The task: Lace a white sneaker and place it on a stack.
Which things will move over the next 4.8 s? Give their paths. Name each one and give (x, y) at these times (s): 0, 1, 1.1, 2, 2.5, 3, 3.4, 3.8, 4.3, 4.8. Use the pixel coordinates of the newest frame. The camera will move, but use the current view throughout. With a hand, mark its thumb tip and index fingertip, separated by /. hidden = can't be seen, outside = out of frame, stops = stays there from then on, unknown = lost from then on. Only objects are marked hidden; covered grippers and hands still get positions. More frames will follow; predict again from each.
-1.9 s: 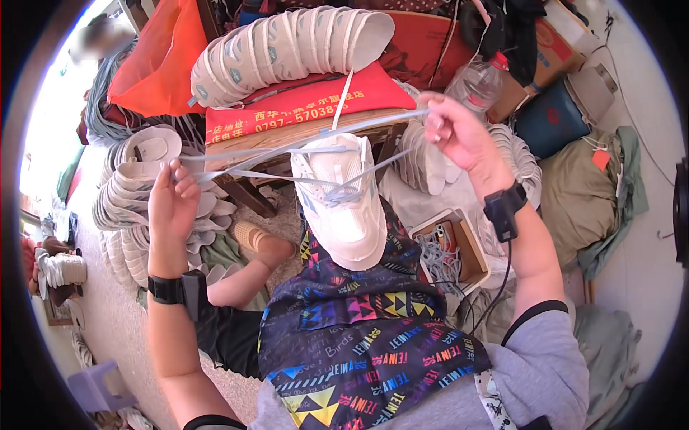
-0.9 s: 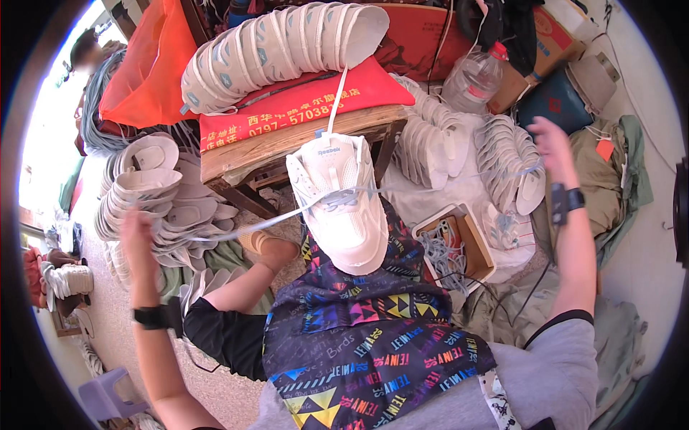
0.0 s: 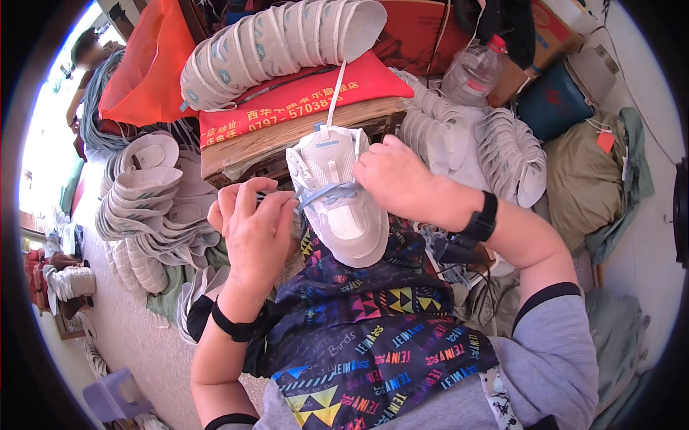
light blue shoelace: (332, 193) (335, 194) (338, 191) (337, 195) (338, 193) (331, 196) (382, 152) (319, 196) (336, 186) (316, 196)
left hand: (288, 205)/(285, 199) (301, 197)/(304, 200) (308, 196)/(308, 202) (304, 198)/(308, 182) (320, 191)/(315, 187) (313, 139)/(312, 133) (356, 162)/(378, 170) (285, 96)/(319, 103) (294, 114)/(323, 117) (292, 103)/(333, 111)
right hand: (367, 178)/(367, 172) (331, 148)/(333, 156) (329, 154)/(335, 160) (329, 153)/(326, 160) (334, 137)/(326, 151) (328, 140)/(323, 160) unknown

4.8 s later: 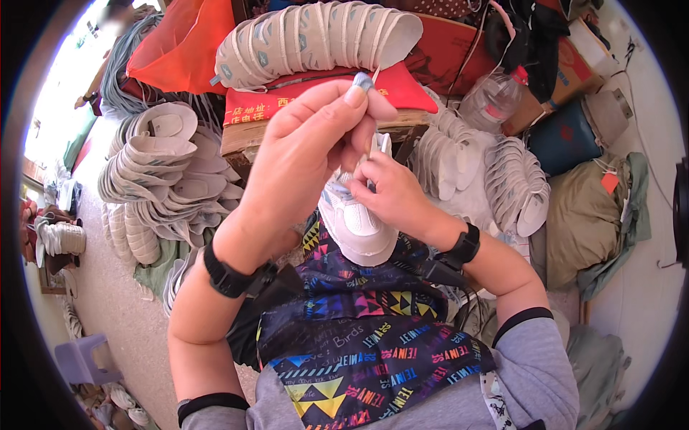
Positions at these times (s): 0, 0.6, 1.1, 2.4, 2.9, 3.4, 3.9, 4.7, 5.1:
light blue shoelace: (342, 187) (356, 171) (358, 175) (355, 182) (357, 183) (356, 186) (356, 186) (351, 187) (350, 184)
left hand: (351, 91)/(384, 108) (264, 122)/(267, 129) (336, 195)/(330, 189) (213, 167)/(221, 160) (320, 172)/(326, 186) (324, 183)/(329, 196) (329, 179)/(322, 192) (340, 166)/(337, 171) (287, 131)/(299, 147)
right hand: (351, 192)/(356, 185) (466, 78)/(459, 85) (498, 104)/(493, 106) (466, 138)/(461, 138) (390, 173)/(388, 177) (386, 178)/(391, 174) (389, 177)/(384, 159) (380, 185)/(377, 176) (391, 175)/(378, 172)

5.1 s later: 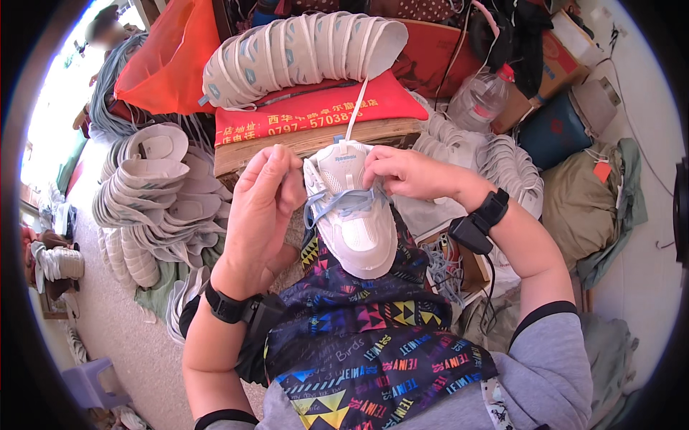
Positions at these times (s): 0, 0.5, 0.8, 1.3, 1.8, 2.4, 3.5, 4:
light blue shoelace: (344, 201) (344, 202) (342, 203) (332, 202) (357, 194) (358, 198) (348, 192) (351, 194)
left hand: (278, 154)/(291, 169) (296, 189)/(302, 180) (301, 195)/(308, 188) (301, 194)/(306, 188) (331, 191)/(327, 184) (342, 190)/(340, 182) (281, 154)/(277, 149) (303, 218)/(296, 205)
right hand: (384, 187)/(371, 185) (363, 178)/(363, 170) (355, 182)/(357, 176) (343, 178)/(339, 162) (306, 116)/(305, 104) (373, 187)/(375, 183) (417, 159)/(421, 151) (409, 161)/(407, 147)

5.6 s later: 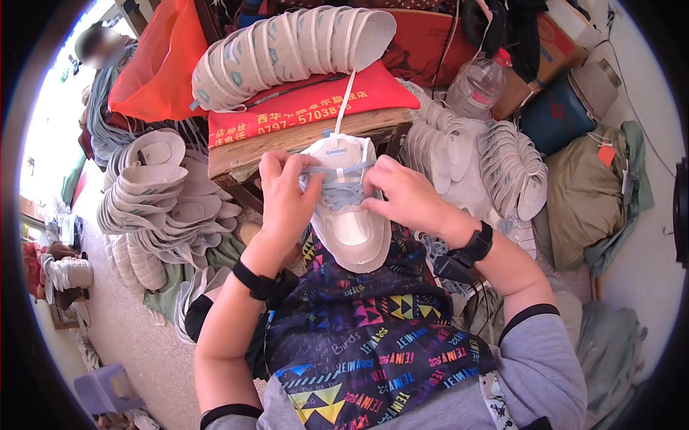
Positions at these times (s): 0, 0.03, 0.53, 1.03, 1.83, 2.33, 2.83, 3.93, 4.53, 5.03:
left hand: (315, 176)/(308, 167) (316, 177)/(310, 168) (257, 172)/(252, 174) (222, 180)/(221, 184) (282, 164)/(290, 147) (266, 194)/(255, 201) (247, 182)/(256, 198) (268, 193)/(268, 180) (306, 188)/(311, 198) (308, 188)/(305, 183)
right hand: (373, 199)/(376, 192) (371, 201)/(375, 193) (374, 172)/(377, 164) (369, 176)/(371, 166) (362, 181)/(358, 169) (346, 173)/(353, 172) (393, 167)/(396, 170) (394, 164)/(388, 162) (374, 172)/(378, 169) (374, 169)/(370, 161)

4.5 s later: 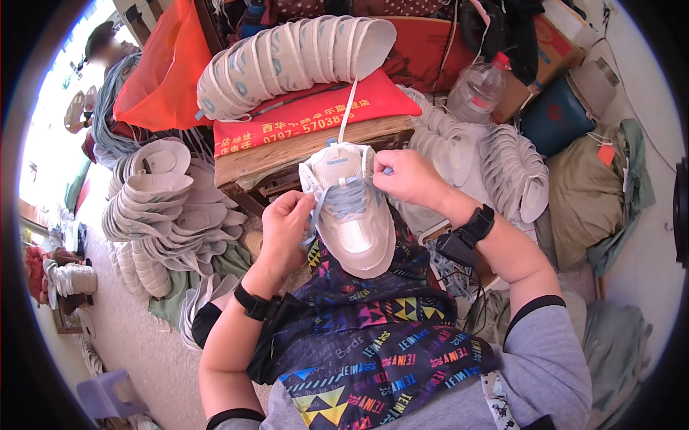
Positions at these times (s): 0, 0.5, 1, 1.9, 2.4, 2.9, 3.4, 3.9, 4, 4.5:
left hand: (311, 196)/(316, 205) (313, 195)/(310, 191) (308, 194)/(300, 190) (332, 182)/(334, 186) (288, 125)/(309, 131) (235, 182)/(239, 169) (296, 182)/(298, 185) (302, 191)/(299, 193) (288, 189)/(288, 191) (198, 171)/(201, 171)
right hand: (378, 178)/(382, 176) (377, 176)/(373, 168) (356, 185)/(356, 178) (350, 156)/(358, 161) (311, 144)/(297, 143) (409, 117)/(404, 122) (381, 171)/(381, 171) (380, 169)/(384, 165) (384, 158)/(388, 154) (476, 94)/(474, 95)

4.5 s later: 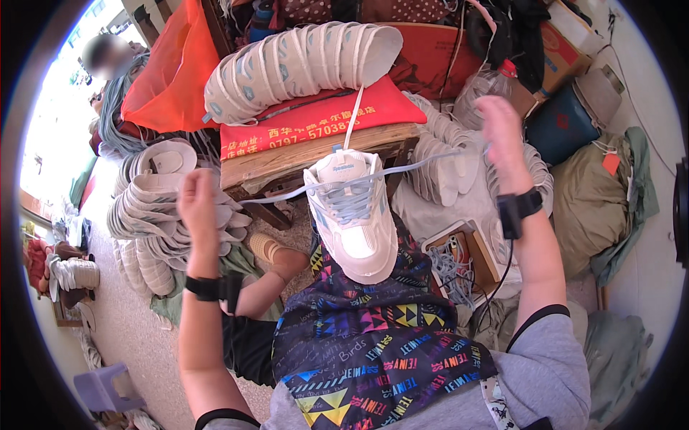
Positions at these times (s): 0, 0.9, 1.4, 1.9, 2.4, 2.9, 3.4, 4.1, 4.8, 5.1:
left hand: (203, 175)/(206, 175) (307, 190)/(308, 195) (310, 200)/(307, 204) (311, 197)/(304, 197) (313, 193)/(311, 180) (334, 175)/(331, 174) (313, 139)/(323, 138) (290, 188)/(293, 187) (309, 184)/(306, 179) (308, 186)/(310, 175)
right hand: (478, 102)/(477, 103) (412, 158)/(410, 161) (381, 180)/(385, 178) (383, 178)/(384, 175) (378, 180)/(373, 166) (358, 168)/(363, 165) (325, 151)/(315, 151) (383, 172)/(385, 172) (381, 169)/(371, 151) (374, 173)/(365, 163)

